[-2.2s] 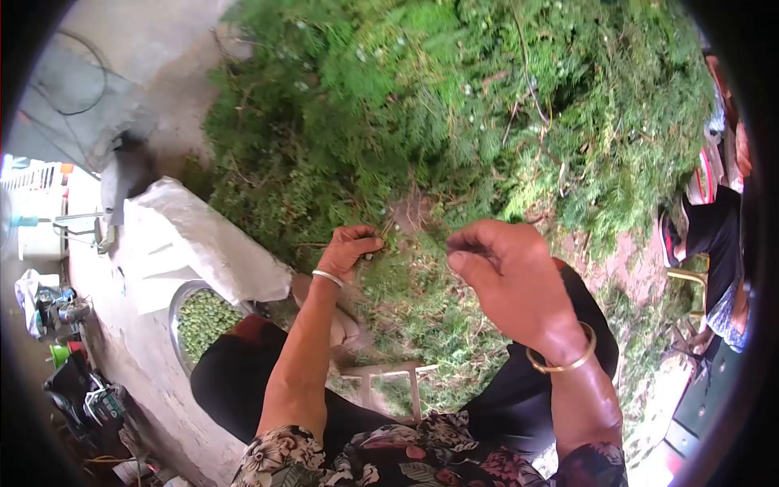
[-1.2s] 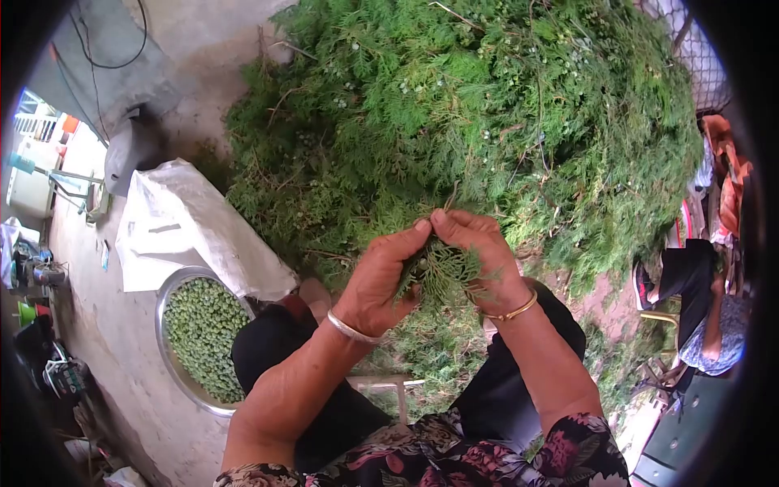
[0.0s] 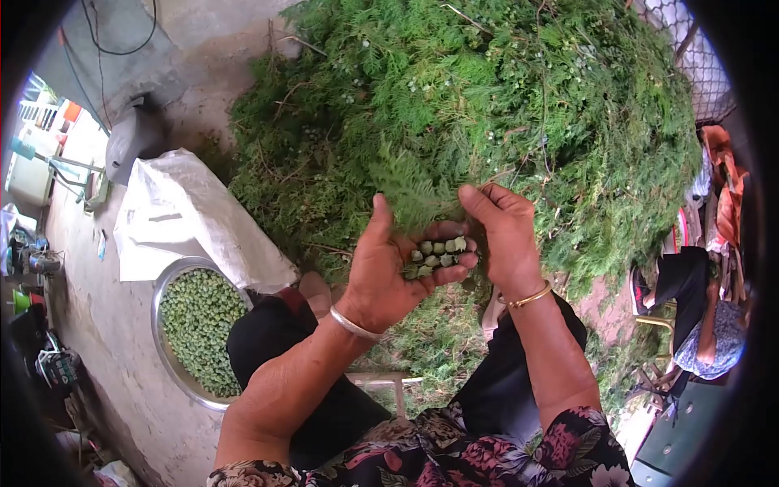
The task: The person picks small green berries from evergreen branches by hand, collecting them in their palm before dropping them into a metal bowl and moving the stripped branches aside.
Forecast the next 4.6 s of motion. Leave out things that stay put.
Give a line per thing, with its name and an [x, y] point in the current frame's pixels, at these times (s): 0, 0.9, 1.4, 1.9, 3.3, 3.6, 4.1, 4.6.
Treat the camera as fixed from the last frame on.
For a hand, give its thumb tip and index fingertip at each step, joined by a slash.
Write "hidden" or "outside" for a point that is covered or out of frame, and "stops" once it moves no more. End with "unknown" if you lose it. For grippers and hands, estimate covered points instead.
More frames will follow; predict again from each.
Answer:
green evergreen sprig: [416, 190] [490, 228] [495, 234] [545, 234] [500, 229] hidden hidden hidden
handful of green berries: [438, 253] hidden hidden hidden [169, 284] hidden hidden hidden
left hand: [378, 196]/[458, 227] [437, 229]/[440, 222] [412, 220]/[417, 223] [457, 258]/[461, 248] [165, 262]/[171, 258] [173, 310]/[158, 293] [393, 282]/[391, 268] [417, 271]/[417, 258]
right hand: [463, 192]/[467, 208] [519, 188]/[512, 190] [523, 189]/[511, 195] [550, 184]/[543, 195] [535, 203]/[533, 192] [531, 223]/[545, 221] [529, 247]/[538, 244] [505, 270]/[515, 244]

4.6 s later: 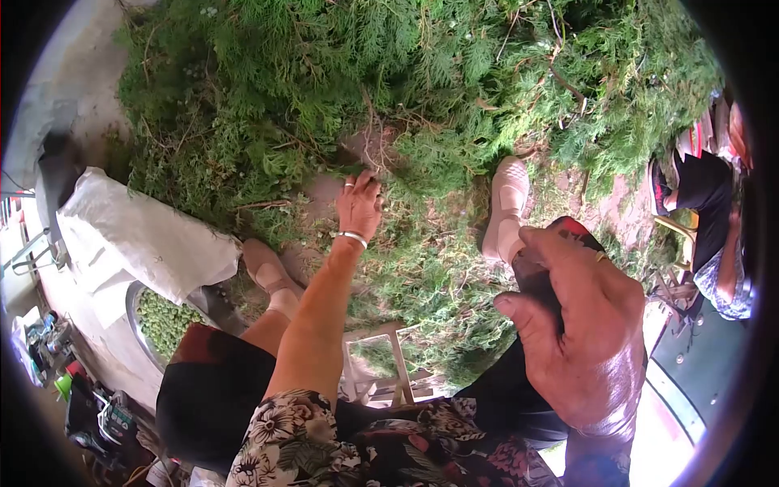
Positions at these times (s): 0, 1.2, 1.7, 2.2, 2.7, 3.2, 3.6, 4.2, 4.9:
clump of twigs and berries: hidden hidden [327, 203] [241, 444] [260, 423] [271, 422] [297, 412] [300, 413] [332, 411]
left hand: [381, 201]/[377, 183] [371, 225]/[364, 199] [334, 189]/[337, 178] [186, 441]/[227, 400] [198, 387]/[249, 344] [203, 389]/[267, 376] [244, 349]/[298, 338] [266, 396]/[293, 359] [288, 379]/[364, 356]
right hand: [514, 296]/[538, 236] [439, 349]/[451, 280] [463, 324]/[470, 289] [327, 451]/[292, 407] [298, 453]/[286, 397] [438, 419]/[429, 351] [374, 445]/[371, 422] [568, 407]/[526, 382] [392, 416]/[394, 349]

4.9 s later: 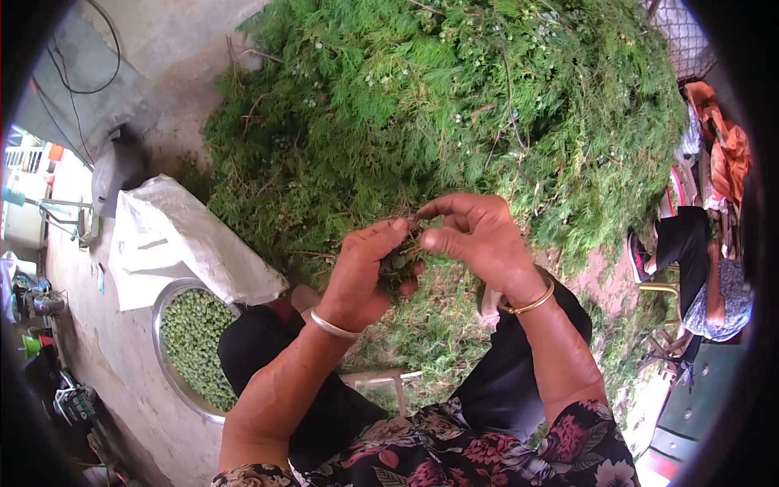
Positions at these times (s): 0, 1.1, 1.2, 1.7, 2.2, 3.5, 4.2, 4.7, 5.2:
clump of twigs and berries: [399, 256] [400, 256] [402, 258] [394, 250] [400, 263] [394, 259] [403, 276] [407, 267] [400, 272]
handful of green berries: hidden [467, 238] [462, 240] [460, 226] hidden hidden [433, 250] [442, 246] [451, 242]
left hand: [397, 218]/[415, 229] [391, 216]/[416, 227] [397, 217]/[420, 227] [383, 209]/[413, 221] [407, 226]/[421, 237] [384, 212]/[422, 228] [386, 214]/[434, 250] [412, 225]/[428, 242] [417, 239]/[423, 243]
right hand: [425, 238]/[425, 223] [426, 241]/[441, 232] [425, 246]/[439, 238] [460, 209]/[448, 207] [433, 228]/[425, 234] [443, 212]/[438, 218] [414, 262]/[409, 258] [429, 230]/[424, 229] [429, 229]/[418, 227]

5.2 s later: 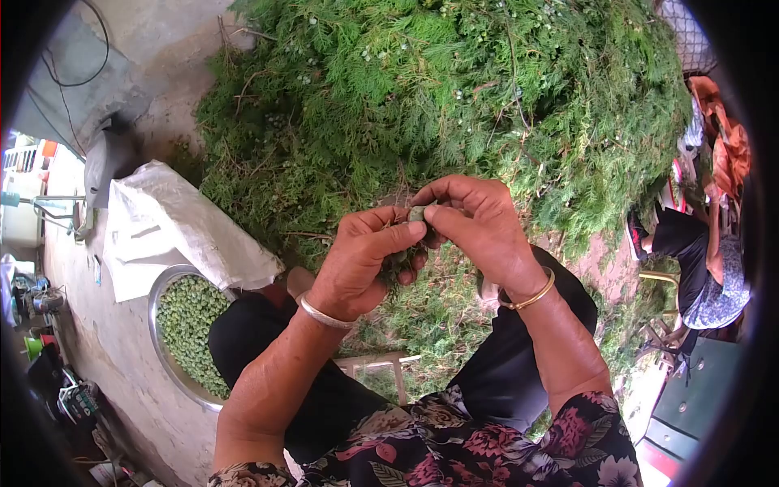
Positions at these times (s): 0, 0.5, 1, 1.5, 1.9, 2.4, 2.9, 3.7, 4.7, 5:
clump of twigs and berries: [400, 256] [407, 247] [404, 253] [396, 240] [392, 249] [397, 245] [392, 248] [397, 250] stops
handful of green berries: [456, 223] [466, 218] [468, 213] [469, 207] [441, 230] [441, 229] [440, 228] hidden hidden hidden
left hand: [419, 220]/[425, 224] [400, 194]/[432, 217] [393, 189]/[433, 219] [375, 179]/[421, 207] [380, 188]/[409, 216] [392, 191]/[421, 222] [362, 176]/[424, 215] [385, 191]/[418, 220] [419, 237]/[423, 239] [413, 229]/[420, 231]
right hand: [432, 208]/[419, 206] [455, 194]/[436, 196] [427, 221]/[432, 219] [466, 183]/[459, 194] [410, 238]/[410, 232] [432, 200]/[429, 208] [413, 233]/[410, 231] [420, 236]/[415, 219] [420, 220]/[425, 229] [424, 206]/[428, 221]

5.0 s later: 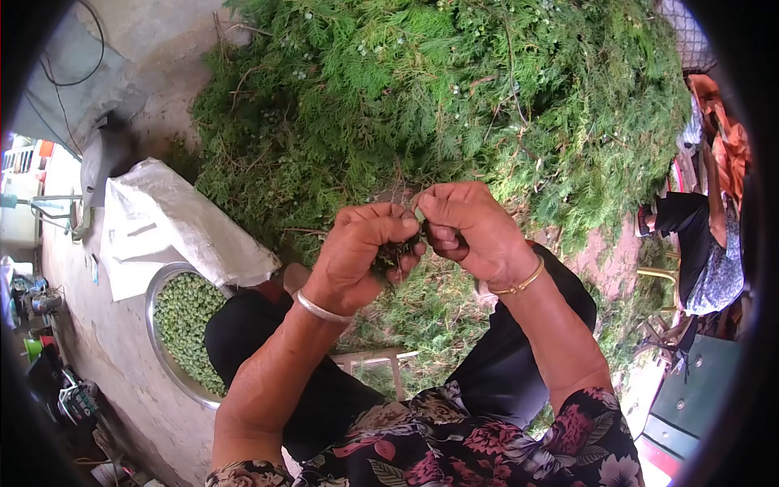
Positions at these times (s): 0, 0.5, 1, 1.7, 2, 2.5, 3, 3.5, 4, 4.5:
clump of twigs and berries: [394, 251] [381, 233] [365, 208] [368, 207] [368, 210] [377, 211] [372, 220] [373, 216] [381, 216] [388, 218]
handful of green berries: hidden [452, 216] [444, 209] [455, 210] [460, 210] [446, 213] [434, 216] [433, 215] [438, 205] [448, 212]
left hand: [408, 225]/[416, 227] [370, 188]/[402, 201] [333, 173]/[377, 166] [319, 168]/[379, 161] [312, 165]/[382, 161] [337, 174]/[387, 170] [342, 174]/[394, 172] [338, 177]/[382, 176] [343, 180]/[389, 179] [374, 189]/[395, 189]
right hand: [420, 201]/[424, 217] [428, 185]/[427, 184] [407, 210]/[406, 203] [430, 181]/[426, 188] [441, 168]/[430, 180] [411, 200]/[399, 189] [398, 217]/[393, 202] [408, 217]/[415, 203] [408, 210]/[416, 201] [423, 186]/[415, 180]

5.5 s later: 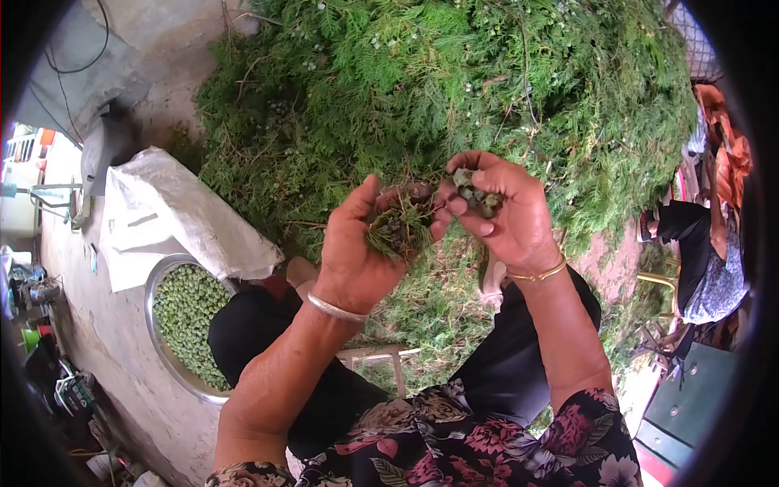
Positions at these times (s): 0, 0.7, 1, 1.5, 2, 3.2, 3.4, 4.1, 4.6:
handful of green berries: [476, 195] [478, 193] [469, 200] [454, 210] [469, 194] [466, 200] [480, 215] [443, 213] hidden
left hand: [373, 177]/[423, 184] [370, 179]/[412, 175] [374, 184]/[405, 184] [376, 186]/[412, 187] [393, 191]/[407, 191] [363, 176]/[409, 184] [365, 170]/[409, 179] [352, 175]/[408, 187] [359, 175]/[413, 185]
right hand: [474, 158]/[461, 173] [439, 197]/[432, 183] [430, 214]/[429, 197] [422, 219]/[431, 203] [435, 202]/[431, 191] [436, 198]/[435, 192] [455, 185]/[446, 185] [415, 218]/[409, 202] [427, 209]/[421, 206]

